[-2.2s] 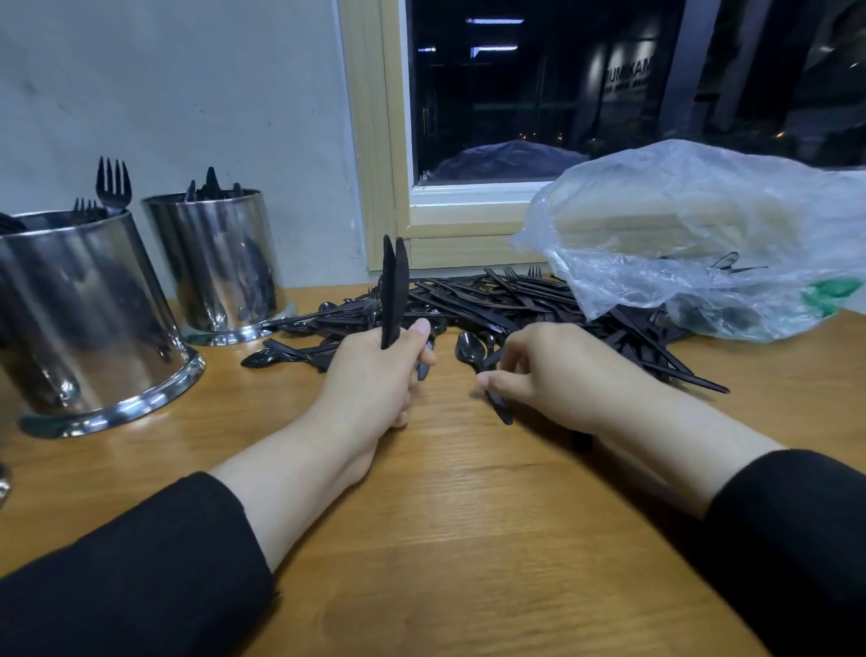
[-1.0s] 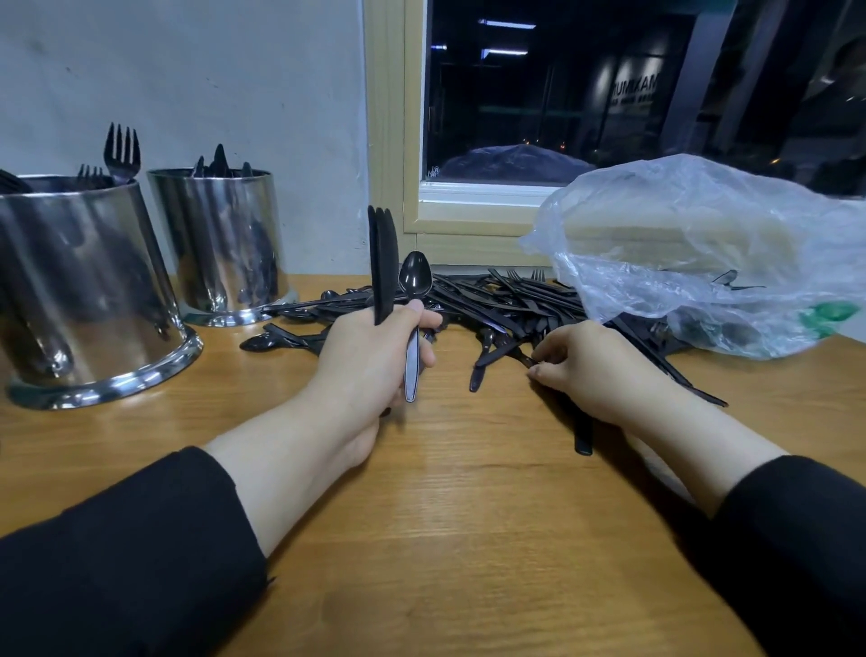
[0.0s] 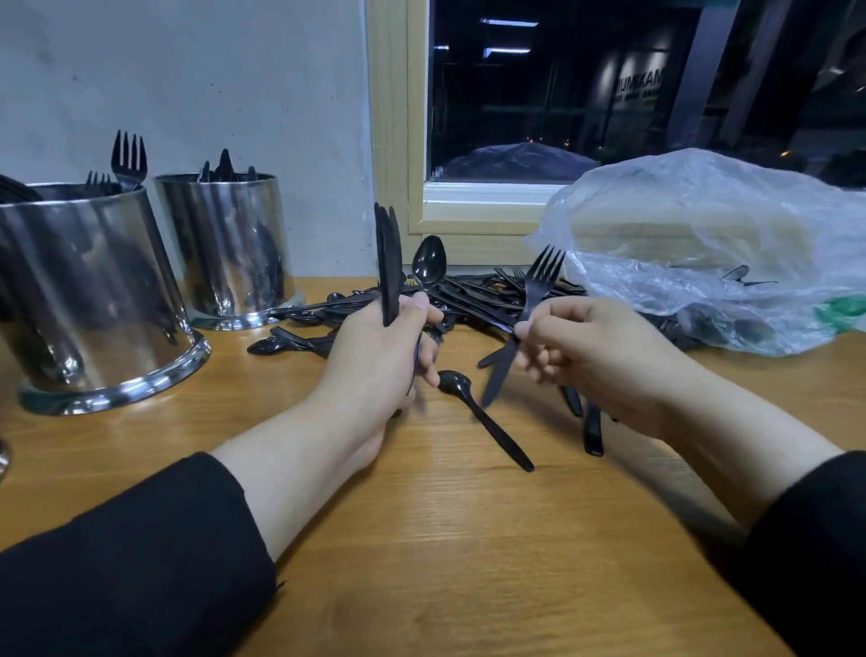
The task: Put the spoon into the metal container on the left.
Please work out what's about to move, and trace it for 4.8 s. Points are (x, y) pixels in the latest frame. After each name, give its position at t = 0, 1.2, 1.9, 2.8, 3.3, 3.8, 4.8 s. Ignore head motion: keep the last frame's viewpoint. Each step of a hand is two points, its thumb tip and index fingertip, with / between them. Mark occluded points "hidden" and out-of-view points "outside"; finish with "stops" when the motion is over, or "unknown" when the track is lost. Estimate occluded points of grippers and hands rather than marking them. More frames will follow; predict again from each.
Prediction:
bunch of black plastic knives: (390, 294) (444, 311) (433, 311) (432, 305) (434, 309) (400, 295) (441, 323)
black plastic spoon: (425, 291) (477, 302) (466, 302) (459, 292) (469, 301) (426, 284) (476, 297)
black plastic fork: (521, 325) (502, 311) (490, 311) (486, 298) (492, 301) (455, 287) hidden
black plastic fork: hidden (680, 382) (665, 363) (549, 322) (487, 314) (459, 285) hidden
black plastic fork: hidden hidden (553, 445) (553, 445) (553, 445) (494, 400) (514, 321)
left hand: (419, 294)/(440, 315) (478, 323)/(477, 350) (467, 321)/(468, 355) (465, 314)/(471, 333) (470, 324)/(479, 332) (434, 303)/(441, 314) (476, 327)/(487, 338)
right hand: (519, 333)/(523, 344) (671, 383)/(679, 383) (657, 357)/(672, 381) (548, 339)/(555, 366) (490, 327)/(492, 359) (466, 408)/(471, 393) (555, 275)/(556, 297)

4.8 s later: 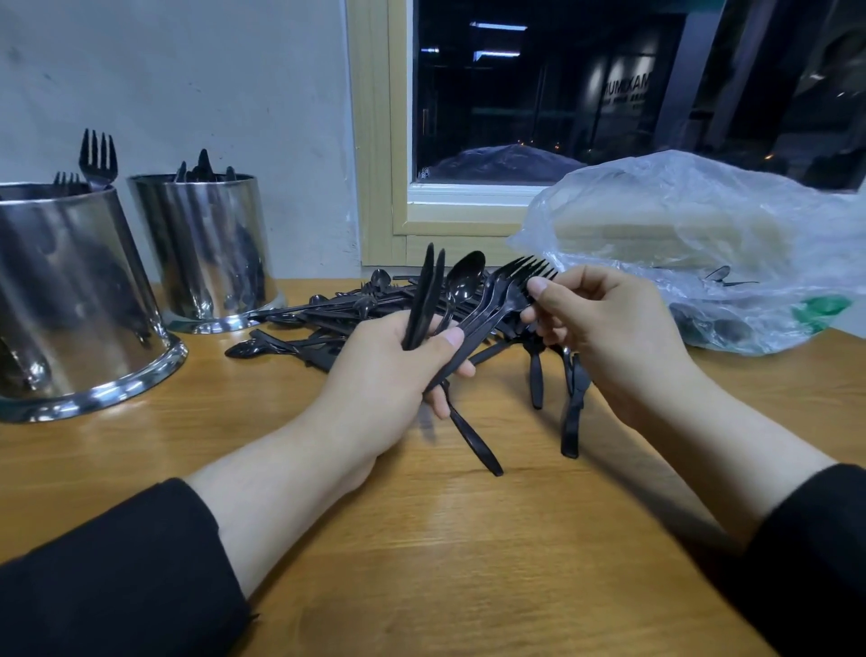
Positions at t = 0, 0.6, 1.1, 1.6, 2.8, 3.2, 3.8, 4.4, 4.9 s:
bunch of black plastic knives: (418, 325) (404, 317) (402, 317) (401, 317) (419, 327) (434, 332) (404, 313) (329, 299) (382, 315)
black plastic spoon: (453, 298) (434, 294) (431, 292) (429, 292) (451, 295) (468, 305) (437, 271) (352, 270) (406, 281)
black plastic spoon: (464, 429) (464, 429) (464, 429) (464, 429) (464, 429) (464, 429) (464, 429) (449, 374) (425, 332)
black plastic fork: (574, 406) (574, 406) (574, 406) (565, 416) (488, 322) (507, 322) hidden hidden hidden
bunch of black plastic forks: hidden (463, 304) (458, 302) (457, 301) (468, 317) (462, 309) (453, 295) (367, 284) (388, 288)
left hand: (453, 328)/(465, 340) (437, 323)/(444, 342) (433, 319)/(442, 335) (434, 319)/(441, 335) (454, 330)/(469, 335) (466, 342)/(469, 370) (444, 313)/(464, 335) (356, 304)/(381, 315) (400, 304)/(425, 340)
right hand: (533, 276)/(535, 298) (510, 375)/(514, 369) (507, 378)/(529, 373) (514, 374)/(524, 359) (492, 317)/(481, 345) (524, 280)/(512, 298) (495, 298)/(485, 331) (434, 362)/(450, 378) (454, 286)/(456, 312)

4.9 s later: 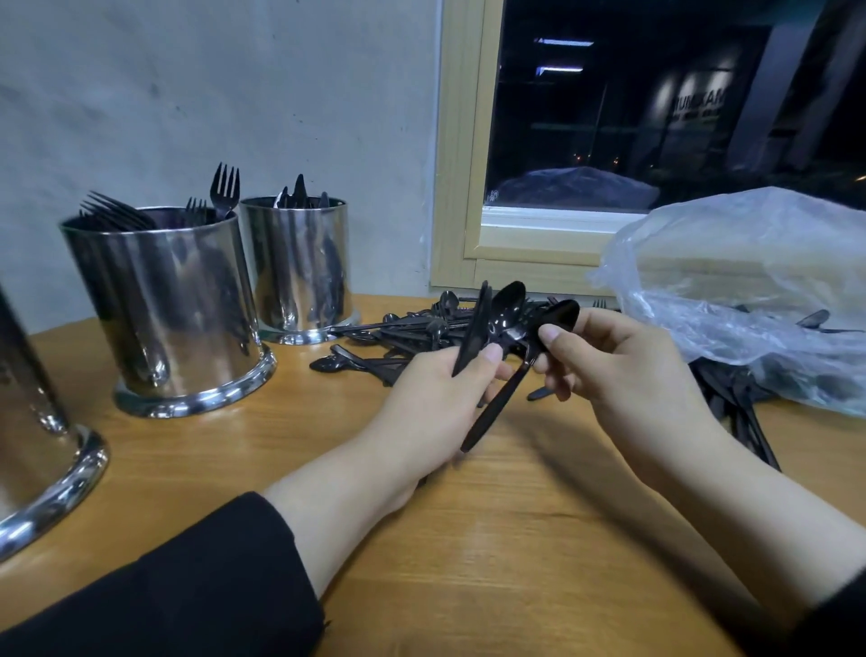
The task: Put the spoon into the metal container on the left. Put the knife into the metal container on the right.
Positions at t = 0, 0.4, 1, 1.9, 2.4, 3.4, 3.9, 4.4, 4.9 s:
bunch of black plastic knives: (471, 350) (506, 372) (474, 353) (505, 360) (503, 359) (540, 376) (538, 374) (447, 330) (134, 246)
black plastic spoon: hidden hidden (674, 422) (633, 412) (601, 403) (586, 386) (569, 346) hidden hidden
bunch of black plastic forks: (478, 324) (497, 329) (528, 338) (558, 347) (557, 341) (580, 360) (593, 371) (512, 332) (283, 102)
bunch of black plastic spoons: hidden hidden (507, 332) (537, 332) (532, 329) (568, 348) (521, 322) (472, 295) (122, 199)
left hand: (491, 341)/(510, 377) (528, 379)/(534, 410) (510, 355)/(523, 382) (540, 361)/(556, 389) (538, 361)/(551, 389) (579, 370)/(602, 403) (580, 374)/(598, 418) (482, 323)/(485, 354) (164, 227)/(197, 272)
right hand: (546, 328)/(546, 354) (540, 325)/(553, 354) (675, 300)/(678, 361) (611, 407)/(623, 401) (591, 396)/(597, 387) (609, 330)/(613, 345) (625, 316)/(610, 311) (541, 289)/(532, 312) (316, 52)/(310, 48)

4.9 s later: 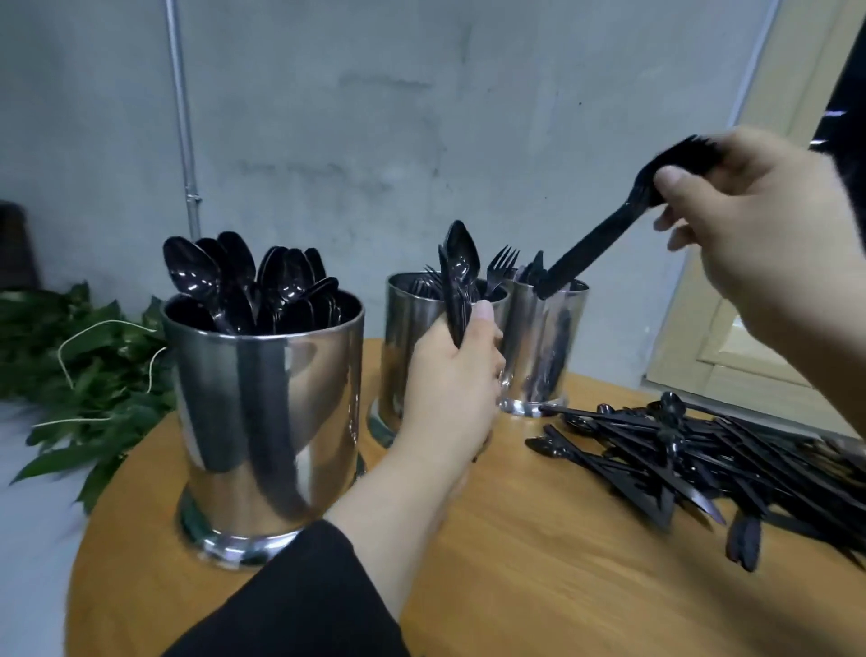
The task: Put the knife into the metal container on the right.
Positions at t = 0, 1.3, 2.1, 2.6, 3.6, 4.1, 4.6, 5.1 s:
bunch of black plastic knives: (455, 318) (480, 345) (339, 278) (256, 311) (593, 304) (585, 239) (542, 267) (542, 267)
bunch of black plastic forks: (628, 214) (456, 276) stops
bunch of black plastic spoons: (464, 282) (605, 261) (403, 190) (330, 281) (360, 291) (360, 291) (360, 291) hidden
left hand: (481, 306)/(496, 349) (507, 329)/(535, 369) (339, 228)/(405, 329) (260, 300)/(281, 363) (572, 331)/(568, 370) (528, 370)/(549, 359) (622, 450)/(615, 419) (695, 465)/(644, 408)
right hand: (669, 169)/(658, 164) (642, 225)/(635, 211) (437, 131)/(424, 104) (346, 255)/(333, 217) (635, 239)/(627, 254) (602, 198)/(601, 206) (666, 384)/(679, 383) (686, 443)/(675, 434)

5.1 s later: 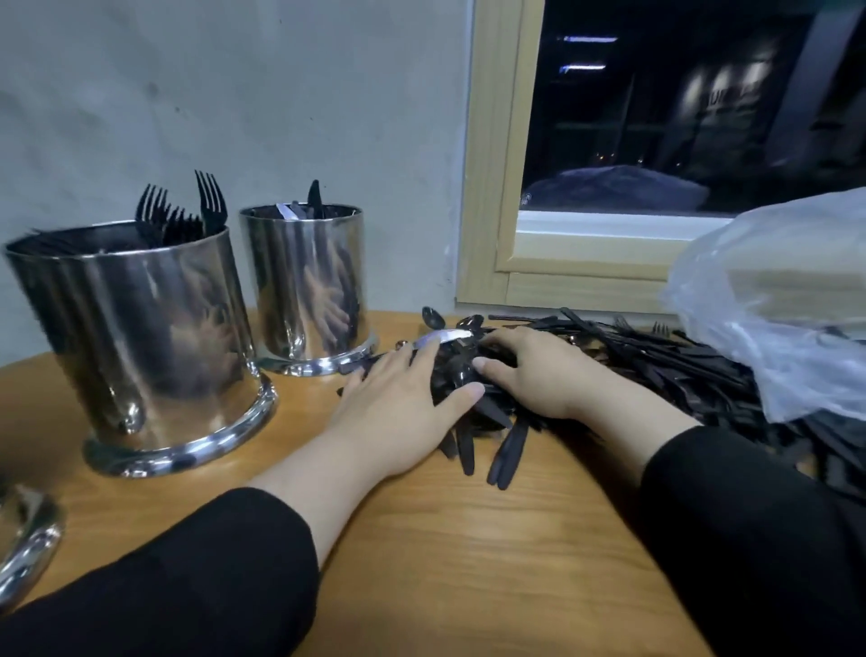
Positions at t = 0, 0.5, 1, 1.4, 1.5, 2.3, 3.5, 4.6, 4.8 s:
black plastic spoon: hidden (562, 536) (562, 536) (566, 562) (565, 548) (543, 457) (483, 391) (462, 364) (452, 362)
black plastic spoon: hidden hidden hidden hidden (565, 627) (565, 627) (539, 426) hidden hidden
left hand: (480, 378)/(439, 332) (520, 416)/(494, 363) (467, 401)/(477, 379) (495, 496)/(496, 433) (487, 496)/(492, 433) (500, 399)/(517, 407) (491, 367)/(519, 384) (469, 352)/(447, 400) (465, 343)/(439, 405)
right hand: (474, 357)/(477, 349) (544, 398)/(535, 373) (571, 454)/(523, 414) (517, 505)/(485, 454) (506, 507)/(486, 449) (517, 409)/(514, 424) (568, 370)/(582, 413) (516, 478)/(512, 435) (527, 475)/(522, 445)

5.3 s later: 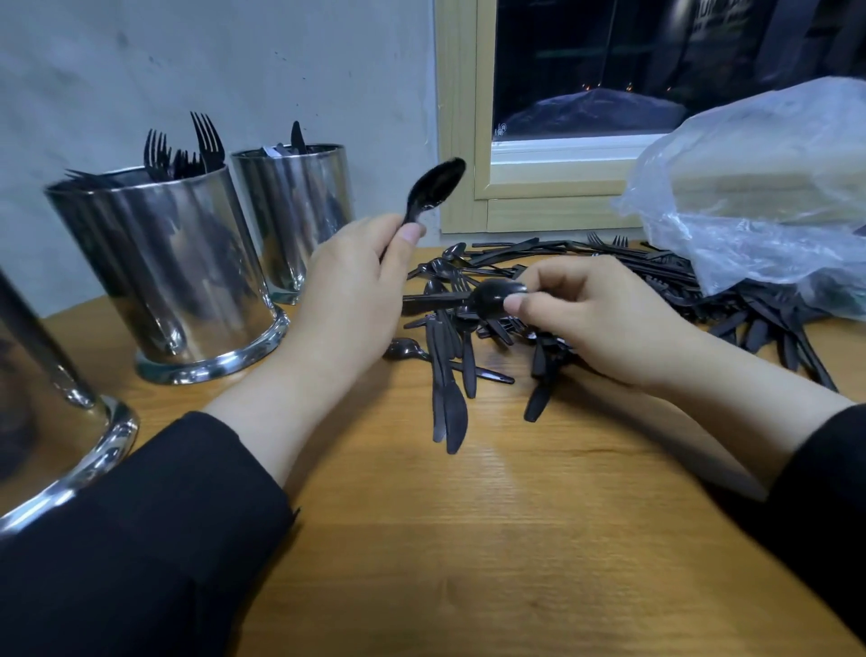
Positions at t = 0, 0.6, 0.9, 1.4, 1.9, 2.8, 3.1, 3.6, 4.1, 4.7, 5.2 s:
black plastic spoon: (410, 217) (458, 264) (386, 232) (365, 239) (406, 246) (315, 223) (326, 215) (352, 232) (342, 233) (319, 233) (334, 244)
black plastic spoon: hidden hidden (461, 336) (468, 307) (443, 287) (332, 214) (342, 204) hidden hidden hidden hidden
black plastic spoon: (448, 363) (448, 363) (448, 363) (448, 363) (448, 363) (417, 318) (447, 262) (370, 231) (355, 226) (330, 225) hidden
black plastic spoon: hidden hidden hidden hidden hidden hidden (427, 315) (427, 315) (433, 317) (445, 252) (379, 267)
left hand: (408, 223)/(408, 258) (481, 294)/(476, 284) (386, 222)/(405, 267) (382, 231)/(395, 275) (444, 259)/(445, 276) (342, 215)/(352, 251) (349, 211)/(375, 243) (399, 232)/(403, 259) (373, 227)/(387, 265) (349, 227)/(369, 254) (393, 231)/(402, 262)
right hand: (506, 298)/(533, 325) (506, 246)/(504, 276) (448, 332)/(454, 323) (471, 318)/(467, 315) (453, 288)/(435, 266) (402, 311)/(396, 311) (455, 197)/(446, 226) (429, 292)/(426, 280) (443, 342)/(441, 340) (479, 267)/(465, 253) (403, 294)/(391, 290)

